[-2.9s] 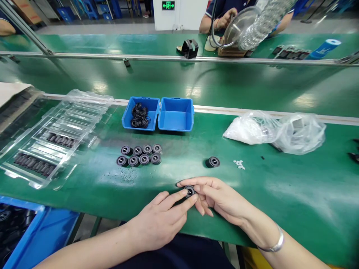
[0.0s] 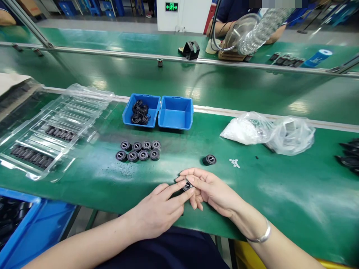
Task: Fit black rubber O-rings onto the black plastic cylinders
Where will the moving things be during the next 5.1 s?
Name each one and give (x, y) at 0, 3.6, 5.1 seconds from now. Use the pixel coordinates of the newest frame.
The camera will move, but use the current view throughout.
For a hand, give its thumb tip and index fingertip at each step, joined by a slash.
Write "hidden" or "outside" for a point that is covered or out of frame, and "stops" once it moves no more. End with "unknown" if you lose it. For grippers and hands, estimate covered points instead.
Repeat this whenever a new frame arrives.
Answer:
black plastic cylinder: (187, 185) (191, 181) (185, 176)

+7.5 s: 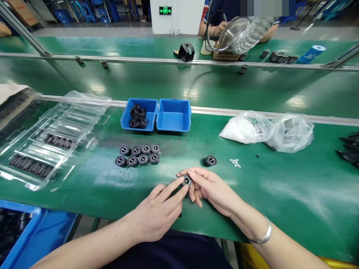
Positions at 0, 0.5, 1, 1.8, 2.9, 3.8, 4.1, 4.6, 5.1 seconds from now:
black plastic cylinder: (187, 181) (187, 181) (186, 177) (186, 179) (165, 148) stops
black plastic cylinder: (209, 161) (209, 161) (209, 161) (209, 161) (209, 161) (188, 187) (188, 187) (185, 182) (186, 183)
bunch of black rubber O-rings: (181, 214) hidden hidden hidden (167, 172) (178, 190) (175, 193) (160, 186) (175, 206)
left hand: (174, 211)/(182, 203) (174, 210)/(178, 204) (173, 209)/(180, 199) (175, 210)/(180, 202) (163, 171)/(165, 169) (184, 183)/(191, 180) (180, 187)/(188, 181) (165, 182)/(171, 178) (172, 204)/(180, 197)
right hand: (189, 170)/(181, 175) (189, 172)/(182, 175) (189, 176)/(181, 173) (191, 169)/(182, 174) (189, 180)/(183, 171) (193, 185)/(192, 187) (190, 185)/(193, 191) (187, 177)/(191, 184) (186, 176)/(192, 183)

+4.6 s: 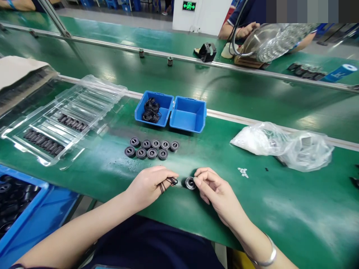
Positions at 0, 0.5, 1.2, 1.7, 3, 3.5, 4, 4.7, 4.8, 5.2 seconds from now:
black plastic cylinder: (190, 183) (191, 183) (194, 189) (191, 186) (191, 185) (192, 184) (193, 182) (175, 155) stops
bunch of black rubber O-rings: (167, 183) (180, 205) hidden hidden hidden hidden hidden hidden hidden (174, 132)
left hand: (173, 180)/(180, 177) (178, 202)/(186, 197) (179, 208)/(185, 203) (179, 209)/(184, 205) (179, 211)/(183, 207) (178, 209)/(186, 202) (180, 211)/(185, 203) (170, 178)/(173, 175) (170, 178)/(173, 176) (171, 131)/(175, 134)
right hand: (196, 179)/(198, 186) (195, 177)/(200, 186) (192, 180)/(192, 180) (197, 179)/(187, 177) (195, 177)/(188, 178) (195, 176)/(187, 177) (196, 175)/(187, 175) (196, 173)/(190, 165) stops

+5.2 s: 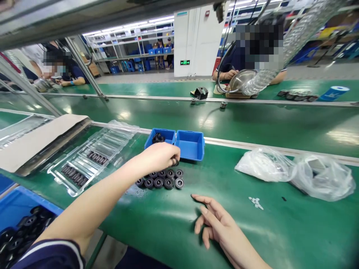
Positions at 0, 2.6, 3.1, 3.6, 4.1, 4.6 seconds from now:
bunch of black rubber O-rings: (176, 162) (188, 151) stops
handful of small black plastic inserts: (97, 158) (97, 158) (100, 155) (98, 153) (99, 145) (178, 176)
left hand: (172, 162)/(176, 164) (106, 153)/(103, 147) (108, 152)/(105, 147) (108, 147)/(105, 147) (107, 141)/(109, 136) (191, 187)/(192, 155)

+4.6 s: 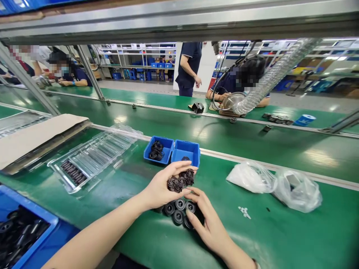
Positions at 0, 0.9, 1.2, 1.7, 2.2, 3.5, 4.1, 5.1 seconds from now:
handful of small black plastic inserts: (181, 180) (181, 175) (182, 175) (182, 181) (179, 188) (171, 179) (171, 179) (178, 195)
left hand: (190, 192)/(191, 163) (175, 165)/(196, 178) (174, 166)/(194, 177) (183, 176)/(191, 172) (188, 196)/(189, 181) (177, 178)/(177, 173) (175, 175)/(177, 171) (186, 201)/(189, 194)
right hand: (188, 212)/(185, 198) (189, 210)/(188, 191) (189, 210)/(187, 195) (203, 194)/(199, 182) (189, 198)/(189, 180) (191, 208)/(184, 200) (193, 208)/(188, 197) (188, 204)/(187, 190)

